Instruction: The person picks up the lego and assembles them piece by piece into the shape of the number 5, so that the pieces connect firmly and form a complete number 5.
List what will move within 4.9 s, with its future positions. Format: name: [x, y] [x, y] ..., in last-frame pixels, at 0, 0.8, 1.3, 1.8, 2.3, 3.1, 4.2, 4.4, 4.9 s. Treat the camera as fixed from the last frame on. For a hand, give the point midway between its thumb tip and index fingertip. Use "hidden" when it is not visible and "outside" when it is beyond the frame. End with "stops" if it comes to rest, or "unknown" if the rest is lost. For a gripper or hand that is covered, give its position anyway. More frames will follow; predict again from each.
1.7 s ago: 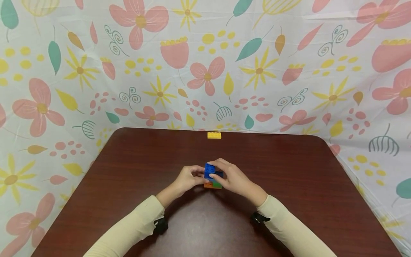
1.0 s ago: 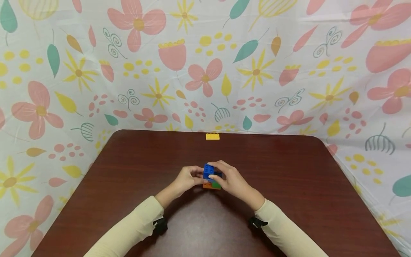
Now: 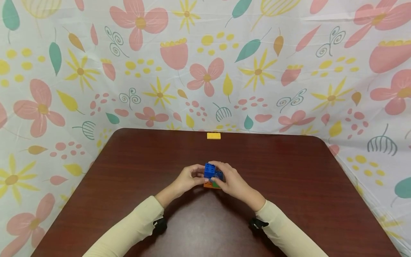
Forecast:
right hand: [217, 172] [215, 171] [215, 171] [216, 170] [226, 156] [229, 132] [223, 136] stops

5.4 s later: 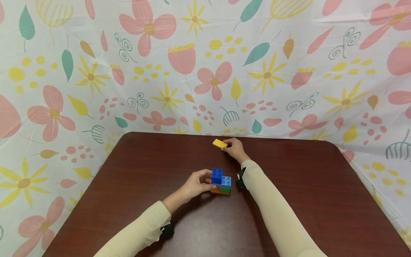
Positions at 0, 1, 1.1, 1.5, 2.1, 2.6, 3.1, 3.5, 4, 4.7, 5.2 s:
flat yellow lego brick: [220, 143] [226, 144] [227, 144] [227, 148] [225, 156] [224, 166] [224, 171] stops
right hand: [229, 145] [236, 146] [236, 145] [237, 148] [235, 156] [235, 166] [235, 172] [232, 173] [229, 172] stops

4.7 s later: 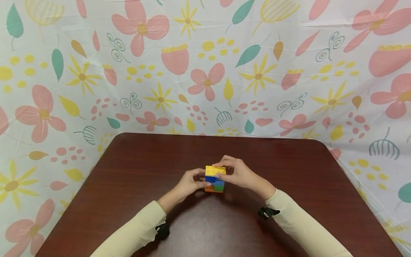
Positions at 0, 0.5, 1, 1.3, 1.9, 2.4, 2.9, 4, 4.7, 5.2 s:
multicolored lego assembly: [215, 183] [215, 183] [215, 184] [215, 183] [215, 183] [215, 182] [215, 175] [217, 162] stops
flat yellow lego brick: [216, 171] [216, 171] [216, 171] [216, 171] [215, 171] [216, 171] [214, 160] [215, 146] [214, 150] [216, 151]
left hand: [217, 179] [217, 179] [217, 179] [217, 179] [214, 170] [216, 170] [213, 160] [214, 147] [214, 151] [216, 151]
right hand: [221, 172] [221, 172] [222, 172] [226, 171] [229, 180] [226, 185] [229, 178] [231, 166] stops

